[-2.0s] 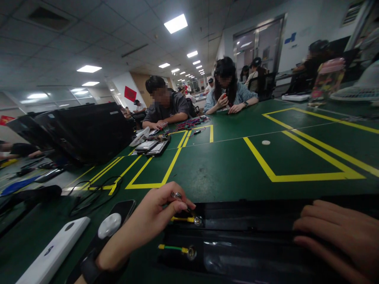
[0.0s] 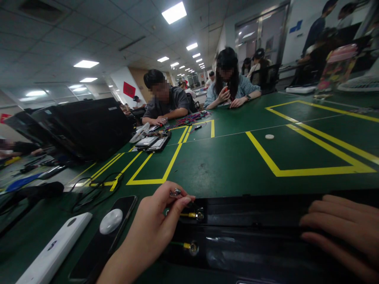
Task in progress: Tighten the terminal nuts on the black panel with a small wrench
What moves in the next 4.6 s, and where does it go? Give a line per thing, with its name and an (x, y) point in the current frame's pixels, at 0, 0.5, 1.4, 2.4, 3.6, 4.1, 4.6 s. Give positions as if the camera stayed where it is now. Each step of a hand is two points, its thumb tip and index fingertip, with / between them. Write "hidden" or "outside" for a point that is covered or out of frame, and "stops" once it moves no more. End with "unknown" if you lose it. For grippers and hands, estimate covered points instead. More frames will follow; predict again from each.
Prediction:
small metal wrench: (177, 194) (175, 194) (180, 198) (187, 198) (179, 193) (180, 195) (177, 192)
left hand: (185, 195)/(187, 200) (184, 196)/(185, 201) (187, 200)/(188, 206) (190, 201)/(191, 208) (187, 196)/(188, 203) (187, 198)/(188, 205) (186, 193)/(188, 189)
right hand: (309, 240)/(299, 226) (312, 244)/(299, 228) (292, 239)/(282, 216) (302, 244)/(291, 221) (305, 244)/(295, 222) unknown

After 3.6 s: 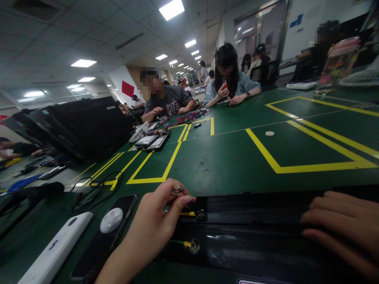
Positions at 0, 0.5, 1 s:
left hand: (187, 194)/(187, 201) (187, 197)/(188, 203) (186, 191)/(187, 187)

